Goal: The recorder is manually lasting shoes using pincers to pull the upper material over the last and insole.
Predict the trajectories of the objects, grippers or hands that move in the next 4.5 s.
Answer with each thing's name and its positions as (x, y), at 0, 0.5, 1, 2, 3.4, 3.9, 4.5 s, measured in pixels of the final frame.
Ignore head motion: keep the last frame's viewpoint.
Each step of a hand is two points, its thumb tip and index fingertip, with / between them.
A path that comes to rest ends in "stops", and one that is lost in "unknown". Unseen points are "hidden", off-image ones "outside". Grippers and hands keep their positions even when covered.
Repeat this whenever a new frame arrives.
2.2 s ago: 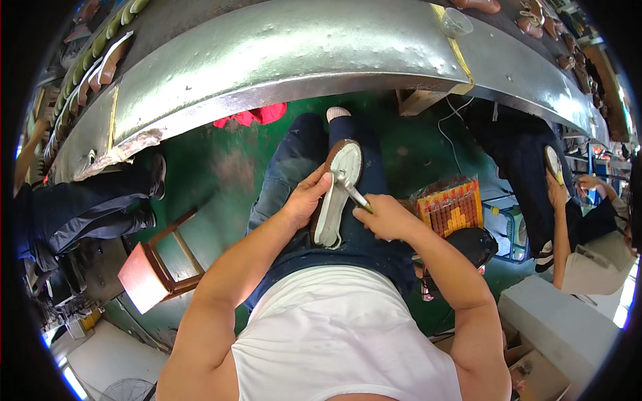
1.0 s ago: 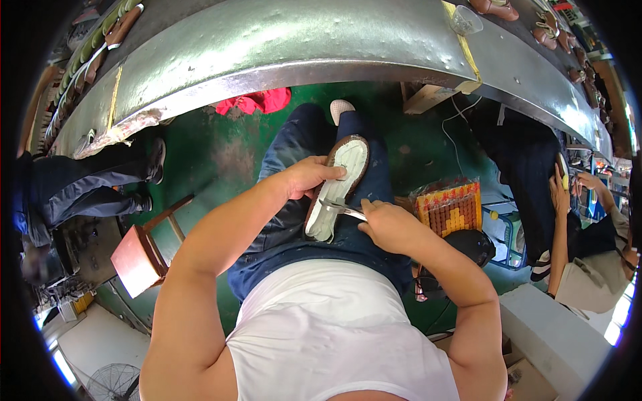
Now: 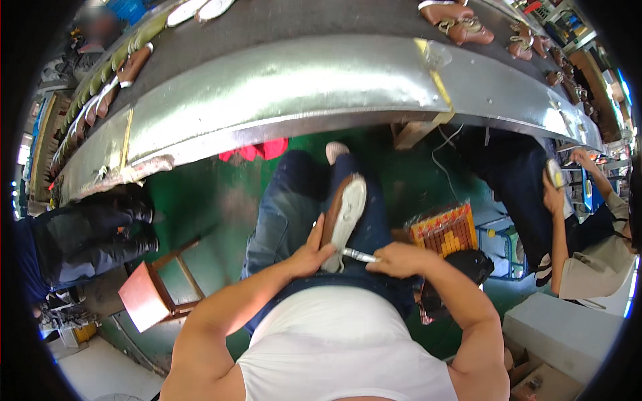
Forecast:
metal lasting pincers: (361, 257) (383, 206) (386, 204) (357, 101) (446, 95) (442, 77) (397, 192)
brown leather shoe on a last: (343, 221) (329, 212) (298, 119) (300, 96) (400, 1) stops
brown leather shoe on a last: hidden hidden outside outside outside outside (328, 223)
left hand: (333, 245)/(319, 215) (316, 234)/(313, 204) (263, 115)/(319, 110) (277, 95)/(317, 90) outside (241, 92)/(278, 73) (351, 195)/(342, 173)
right hand: (368, 268)/(381, 268) (379, 219)/(374, 229) (388, 213)/(382, 222) (313, 111)/(324, 79) (456, 100)/(464, 88) (451, 91)/(462, 80) (388, 213)/(382, 209)

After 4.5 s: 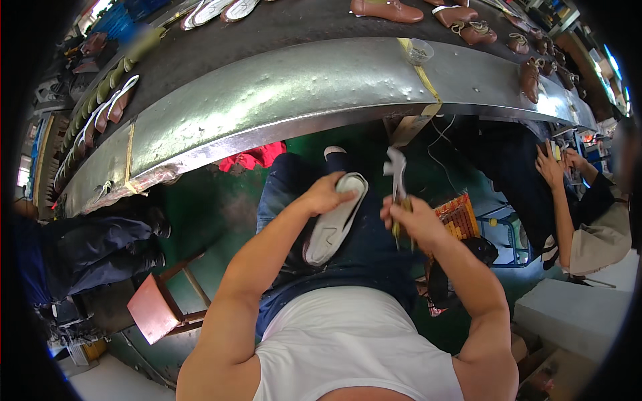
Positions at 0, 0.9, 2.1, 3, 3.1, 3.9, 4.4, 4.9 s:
metal lasting pincers: (398, 187) (333, 211) (331, 207) (326, 260) (343, 247) (445, 200) (398, 211) (342, 208)
brown leather shoe on a last: (334, 220) (289, 221) (293, 215) (259, 231) (266, 240) (287, 220) (308, 204) (306, 212)
left hand: (355, 195)/(345, 175) (301, 195)/(298, 176) (297, 191)/(298, 175) (266, 235)/(275, 202) (266, 256)/(279, 208) (280, 248)/(282, 227) (316, 209)/(310, 177) (307, 193)/(308, 171)
right hand: (391, 208)/(385, 205) (334, 230)/(332, 230) (325, 216)/(331, 213) (354, 268)/(352, 265) (365, 265)/(361, 264) (443, 225)/(451, 229) (394, 240)/(391, 234) (345, 231)/(344, 232)

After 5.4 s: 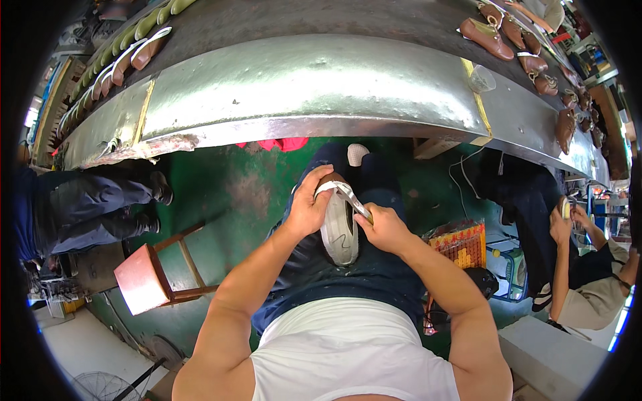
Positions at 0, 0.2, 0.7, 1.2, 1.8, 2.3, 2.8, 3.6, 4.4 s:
metal lasting pincers: (356, 205) (358, 209) (374, 188) (362, 197) (394, 204) (374, 237) (374, 230) (383, 209) (386, 209)
brown leather shoe on a last: (338, 220) (339, 219) (340, 221) (341, 218) (362, 214) (366, 219) (365, 220) (366, 213) (361, 209)
left hand: (329, 190)/(330, 169) (333, 194)/(334, 170) (334, 194)/(334, 169) (319, 220)/(330, 206) (355, 238)/(357, 211) (360, 248)/(351, 212) (356, 241)/(344, 214) (358, 216)/(359, 191) (354, 243)/(337, 199)
right hand: (355, 219)/(363, 216) (363, 221)/(371, 219) (374, 216)/(371, 212) (343, 226)/(362, 212) (383, 223)/(381, 215) (400, 249)/(396, 238) (398, 250)/(403, 242) (396, 224)/(401, 215) (386, 222)/(389, 234)

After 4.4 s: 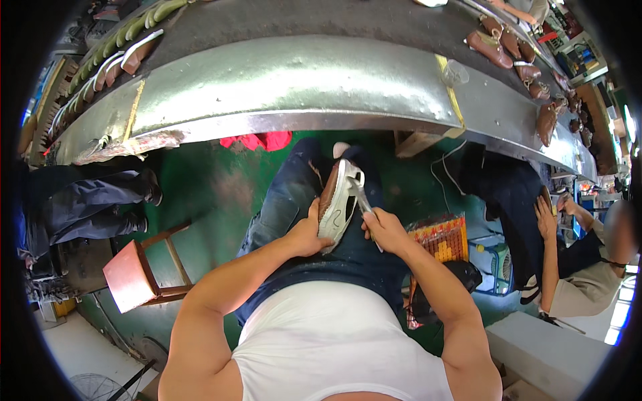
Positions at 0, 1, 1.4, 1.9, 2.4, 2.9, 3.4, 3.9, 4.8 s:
metal lasting pincers: (363, 204) (360, 226) (347, 216) (364, 226) (374, 220) (348, 243) (357, 251) (357, 214) (383, 215)
brown leather shoe on a last: (339, 204) (338, 222) (330, 219) (338, 219) (333, 219) (339, 219) (345, 221) (344, 216) (328, 125)
left hand: (332, 237)/(315, 194) (328, 214)/(323, 216) (318, 196)/(331, 194) (346, 205)/(340, 191) (343, 206)/(337, 195) (348, 207)/(342, 197) (347, 222)/(337, 196) (343, 230)/(323, 196) (297, 108)/(339, 111)
right hand: (363, 216)/(367, 228) (372, 248)/(373, 238) (359, 235)/(367, 233) (368, 238)/(361, 244) (379, 238)/(387, 243) (365, 259)/(371, 250) (368, 263)/(378, 262) (366, 220)/(369, 223) (383, 220)/(378, 232)

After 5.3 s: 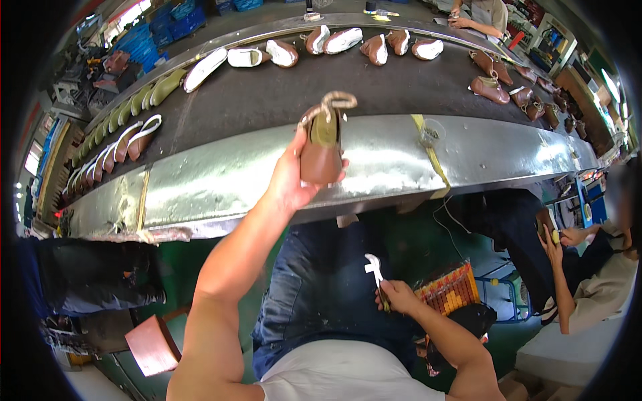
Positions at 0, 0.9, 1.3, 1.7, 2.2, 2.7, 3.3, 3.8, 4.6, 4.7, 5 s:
metal lasting pincers: (378, 279) (377, 274) (378, 278) (360, 268) (358, 275) (343, 250) (347, 286) (353, 278) (352, 315) (360, 363) (371, 297)
brown leather shoe on a last: (322, 145) (371, 87) stops
brown leather shoe on a last: (318, 40) (318, 40) (313, 48) (264, 125) (228, 175) (310, 276) (321, 290) (328, 290) (321, 290) (318, 307) (339, 331)
brown leather shoe on a last: (282, 53) (282, 53) (288, 43) (243, 103) (181, 160) (187, 170) stops
left hand: (299, 128)/(332, 134) (317, 43)/(300, 50) (308, 53)/(289, 54) (235, 125)/(224, 123) (249, 150)/(230, 129) (307, 261)/(291, 223) (318, 271)/(313, 244) (324, 263)/(325, 244) (320, 300)/(306, 262) (324, 328)/(305, 283) (346, 357)/(327, 310)
right hand: (382, 281)/(377, 295) (369, 255)/(363, 266) (366, 263)/(360, 269) (367, 268)/(358, 286) (363, 277)/(358, 293) (326, 295)/(341, 266) (352, 308)/(352, 301) (350, 291)/(356, 297) (357, 324)/(354, 313) (366, 345)/(360, 334) (354, 321)/(355, 310)

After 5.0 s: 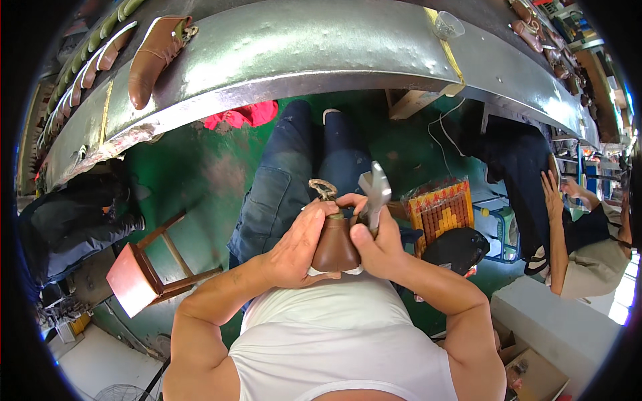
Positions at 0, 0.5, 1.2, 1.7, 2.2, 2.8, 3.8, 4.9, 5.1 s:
metal lasting pincers: (376, 197) (370, 163) (354, 156) (362, 164) (357, 212) (337, 211) (355, 176) (355, 200) (348, 196)
brown leather shoe on a last: (335, 239) (338, 200) (326, 175) (331, 191) (334, 192) (332, 183) (337, 184) (328, 188) (331, 188)
left hand: (341, 273)/(325, 209) (339, 230)/(329, 166) (329, 169)/(321, 142) (321, 186)/(329, 175) (332, 229)/(317, 184) (303, 184)/(308, 178) (334, 226)/(334, 186) (311, 187)/(310, 180) (318, 187)/(318, 183)
right hand: (355, 227)/(356, 212) (355, 191)/(361, 176) (357, 173)/(355, 179) (340, 193)/(346, 180) (379, 226)/(373, 204) (361, 227)/(362, 215) (359, 184)/(372, 184) (370, 223)/(366, 202) (367, 216)/(368, 190)

